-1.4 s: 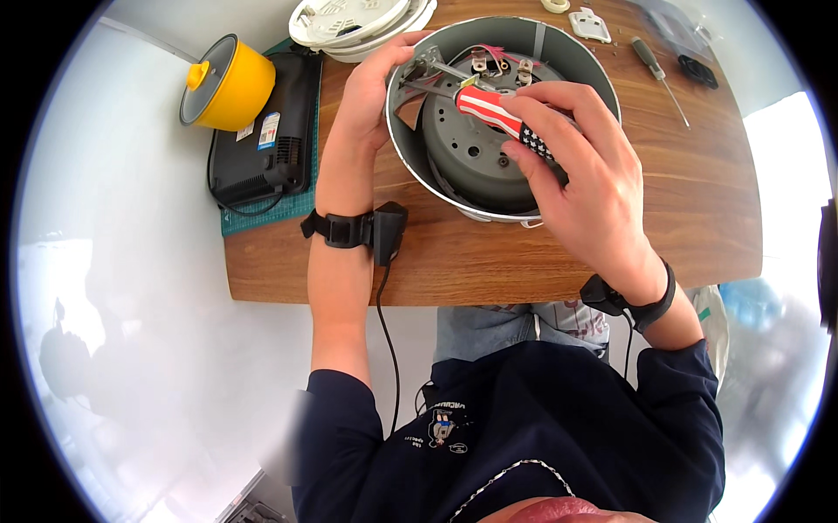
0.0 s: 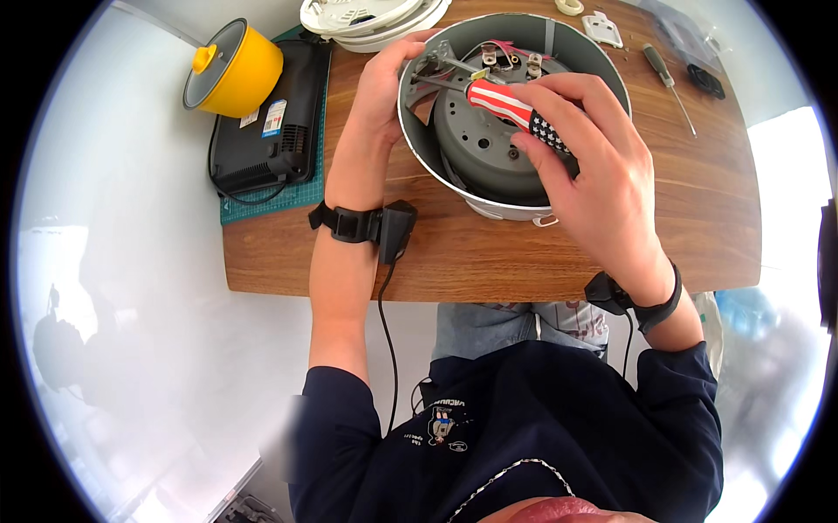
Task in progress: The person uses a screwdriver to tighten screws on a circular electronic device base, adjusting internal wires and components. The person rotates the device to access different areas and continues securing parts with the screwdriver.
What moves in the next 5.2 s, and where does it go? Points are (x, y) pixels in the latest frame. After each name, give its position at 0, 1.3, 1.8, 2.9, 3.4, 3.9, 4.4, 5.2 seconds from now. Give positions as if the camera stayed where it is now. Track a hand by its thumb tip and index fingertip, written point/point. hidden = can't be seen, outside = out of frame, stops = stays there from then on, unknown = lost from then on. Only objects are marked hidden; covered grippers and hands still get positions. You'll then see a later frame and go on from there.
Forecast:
stars-and-stripes screwdriver: (505, 106) (509, 110) (508, 110) (508, 105) (518, 101) stops
right hand: (532, 137)/(525, 96) (534, 142)/(528, 102) (531, 142)/(524, 102) (555, 145)/(519, 109) (546, 128)/(519, 69) (544, 128)/(529, 62) (547, 130)/(534, 68) (555, 127)/(538, 68)

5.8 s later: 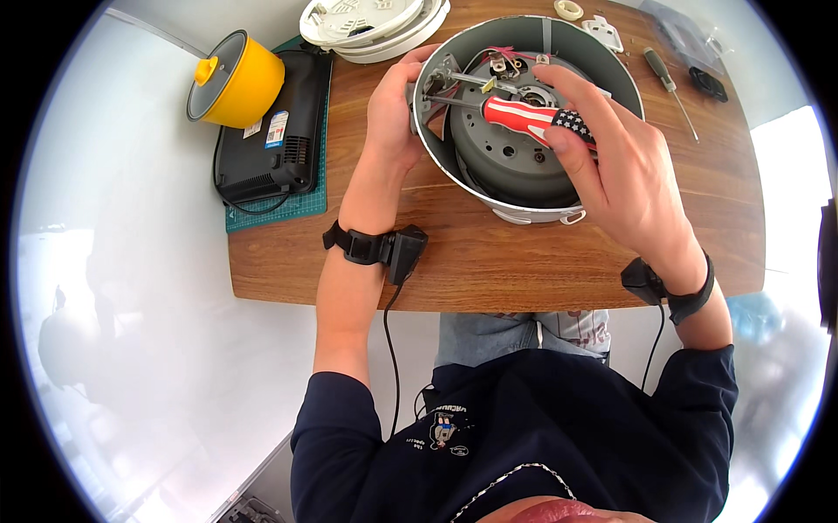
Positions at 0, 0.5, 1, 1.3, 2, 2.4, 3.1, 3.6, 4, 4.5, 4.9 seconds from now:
stars-and-stripes screwdriver: (521, 118) (520, 119) (521, 120) (519, 122) (520, 118) (521, 117) (526, 114) (531, 118) (555, 120) (594, 96) (657, 52)
small metal screw: hidden hidden hidden hidden hidden hidden hidden hidden hidden (442, 54) (446, 16)
left hand: (416, 62)/(446, 48) (416, 63)/(446, 48) (416, 64)/(446, 48) (417, 65)/(446, 49) (420, 63)/(447, 47) (419, 65)/(446, 48) (418, 67)/(446, 48) (416, 64)/(445, 46) (412, 56)/(451, 43) (442, 56)/(428, 21) (437, 22)/(435, 12)
right hand: (550, 139)/(541, 74) (554, 152)/(538, 62) (560, 149)/(534, 58) (555, 150)/(526, 73) (551, 152)/(533, 95) (552, 151)/(542, 91) (554, 145)/(540, 94) (558, 149)/(551, 107) (590, 154)/(589, 112) (625, 127)/(633, 97) (705, 88)/(688, 62)

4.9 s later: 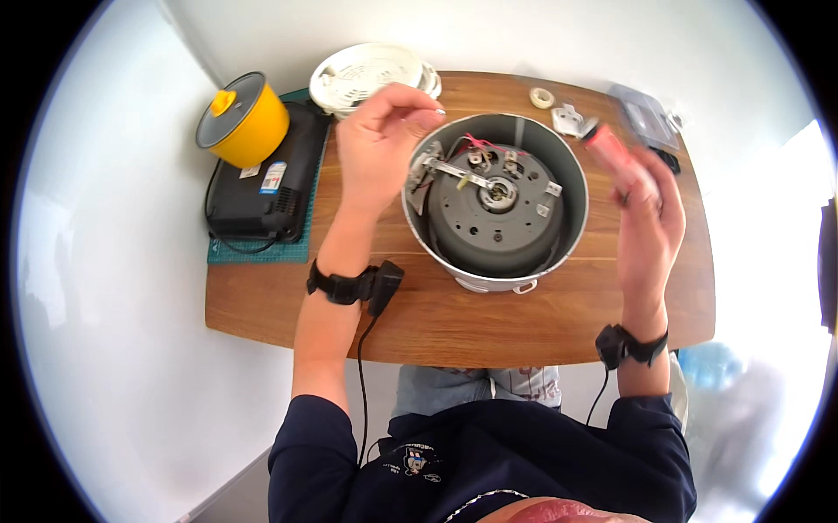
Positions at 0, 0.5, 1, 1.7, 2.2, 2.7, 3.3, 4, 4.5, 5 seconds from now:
stars-and-stripes screwdriver: (605, 148) (662, 86) (648, 104) (633, 105) (628, 117) (578, 126) (575, 137) (614, 108) (557, 128) (518, 153)
small metal screw: (441, 112) hidden hidden (607, 108) (591, 110) hidden hidden hidden hidden hidden
left hand: (434, 117)/(434, 108) (603, 123)/(589, 121) (611, 96)/(594, 109) (615, 102)/(588, 117) (602, 106)/(583, 117) (492, 107)/(488, 96) (398, 119)/(422, 119) (380, 147)/(428, 128) (399, 149)/(426, 127) (401, 155)/(418, 126)
right hand: (641, 175)/(632, 153) (677, 112)/(657, 89) (626, 105)/(621, 102) (600, 112)/(609, 99) (590, 114)/(605, 105) (577, 141)/(583, 130) (573, 154)/(583, 139) (596, 110)/(604, 101) (560, 153)/(563, 119) (536, 171)/(538, 144)

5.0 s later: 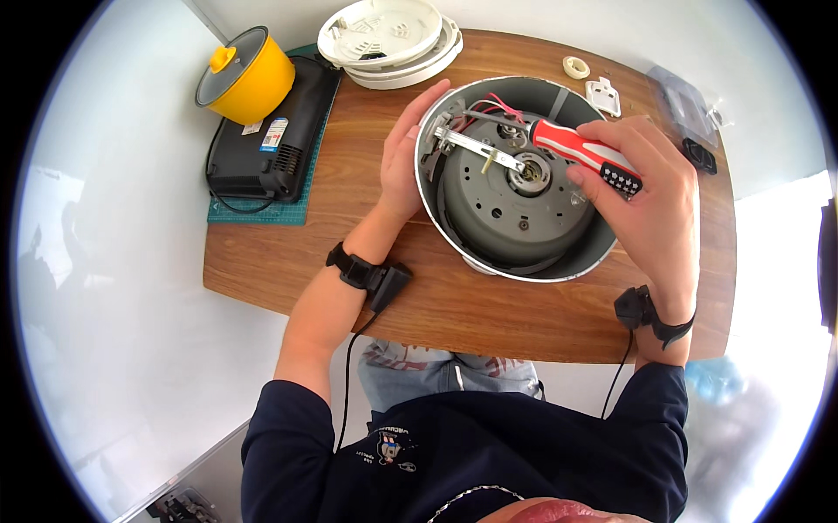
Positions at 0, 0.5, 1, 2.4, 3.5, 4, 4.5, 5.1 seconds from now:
stars-and-stripes screwdriver: (563, 143) (539, 151) (536, 155) (529, 161) (520, 159) (515, 158) (518, 159) (507, 161)
left hand: (422, 120)/(444, 85) (406, 115)/(443, 85) (403, 121)/(440, 86) (411, 116)/(439, 86) (412, 112)/(437, 86) (415, 109)/(439, 86) stops
right hand: (581, 168)/(589, 138) (562, 176)/(566, 148) (561, 181)/(563, 156) (550, 181)/(557, 164) (547, 182)/(549, 161) (543, 188)/(543, 162) (544, 181)/(541, 155) (548, 201)/(525, 179)

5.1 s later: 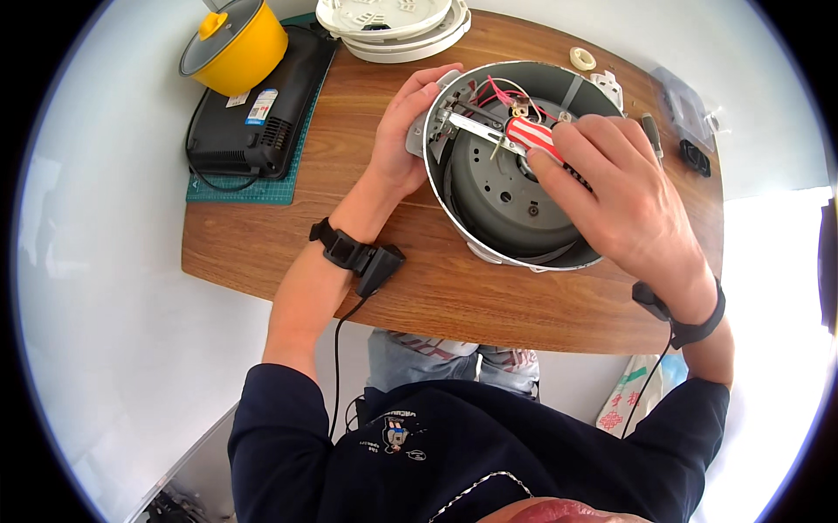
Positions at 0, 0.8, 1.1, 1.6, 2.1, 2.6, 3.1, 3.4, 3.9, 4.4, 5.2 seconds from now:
stars-and-stripes screwdriver: (532, 137) (535, 131) (538, 132) (540, 133) (541, 132) (544, 143) (549, 138) (545, 136) (549, 140) (551, 145) (554, 146)
right hand: (570, 182)/(552, 156) (556, 171)/(562, 111) (569, 175)/(571, 126) (570, 175)/(566, 124) (576, 169)/(578, 124) (571, 188)/(578, 150) (577, 170)/(569, 129) (582, 167)/(566, 122) (580, 177)/(575, 130) (576, 184)/(571, 141) (575, 181)/(579, 140)

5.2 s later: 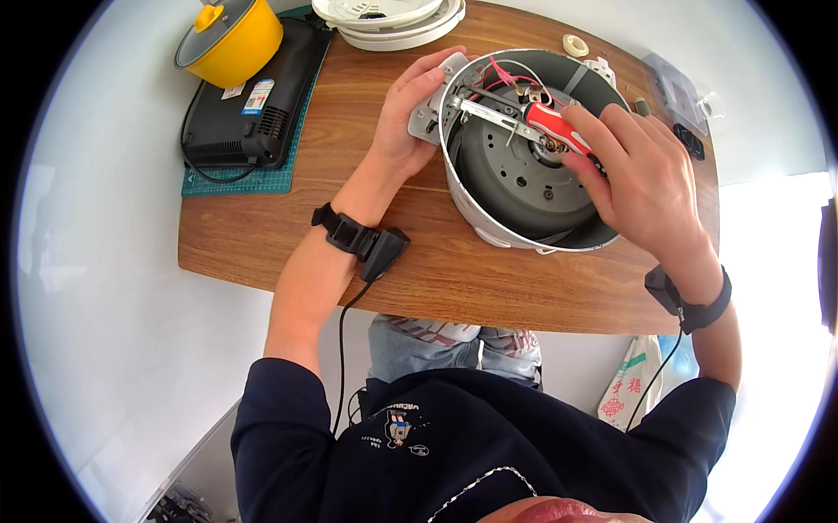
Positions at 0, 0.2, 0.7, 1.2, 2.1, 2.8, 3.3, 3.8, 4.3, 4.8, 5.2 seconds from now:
round rice cooker body: (540, 150) (537, 150) (529, 148) (526, 146) (521, 149) (524, 162) (525, 156) (522, 157) (522, 157) (534, 163) (539, 173)
stars-and-stripes screwdriver: (553, 124) (551, 124) (545, 119) (542, 118) (541, 121) (542, 112) (542, 114) (540, 119) (538, 128) (551, 146) (576, 163)
left hand: (437, 70)/(462, 52) (438, 70)/(461, 53) (440, 67)/(468, 68) (438, 73)/(461, 72) (429, 67)/(459, 70) (436, 68)/(471, 74) (434, 65)/(469, 69) (432, 64)/(467, 66) (432, 63)/(467, 68) (456, 74)/(474, 72) (489, 72)/(494, 88)
right hand: (575, 158)/(577, 117) (573, 159)/(581, 120) (565, 156)/(577, 115) (565, 154)/(562, 120) (568, 159)/(567, 113) (571, 142)/(558, 87) (569, 145)/(579, 112) (568, 161)/(568, 122) (573, 161)/(550, 113) (590, 180)/(574, 146) (599, 198)/(607, 171)

